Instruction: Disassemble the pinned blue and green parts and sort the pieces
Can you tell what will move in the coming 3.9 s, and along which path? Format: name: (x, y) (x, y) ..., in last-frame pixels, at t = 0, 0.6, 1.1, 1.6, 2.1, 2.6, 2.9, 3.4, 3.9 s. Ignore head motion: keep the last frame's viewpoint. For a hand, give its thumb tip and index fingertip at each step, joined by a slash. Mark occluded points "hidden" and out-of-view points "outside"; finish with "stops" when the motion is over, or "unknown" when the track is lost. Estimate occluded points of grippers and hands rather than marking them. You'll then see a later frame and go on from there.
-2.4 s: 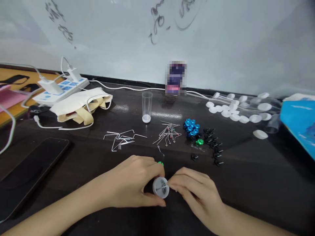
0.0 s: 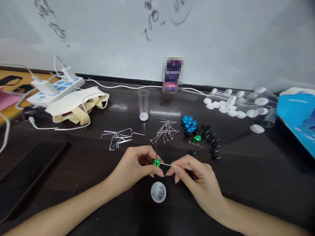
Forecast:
green round part with pin: (157, 163) (156, 161) (157, 153) (158, 162) (158, 159) (157, 161) (158, 160) (156, 161) (152, 155)
small silver hex key: (166, 165) (167, 165) (168, 164) (168, 163) (168, 162) (167, 162) (167, 163) (167, 165) (168, 158)
left hand: (167, 174)/(161, 166) (166, 173)/(160, 163) (160, 156)/(167, 152) (165, 171)/(163, 160) (162, 165)/(162, 160) (164, 168)/(158, 162) (163, 167)/(160, 163) (164, 168)/(162, 165) (162, 159)/(161, 159)
right hand: (176, 168)/(171, 172) (176, 164)/(174, 170) (177, 164)/(174, 170) (176, 164)/(174, 169) (176, 164)/(173, 169) (175, 165)/(173, 170) (175, 166)/(173, 171) (174, 167)/(173, 174) (173, 164)/(171, 155)

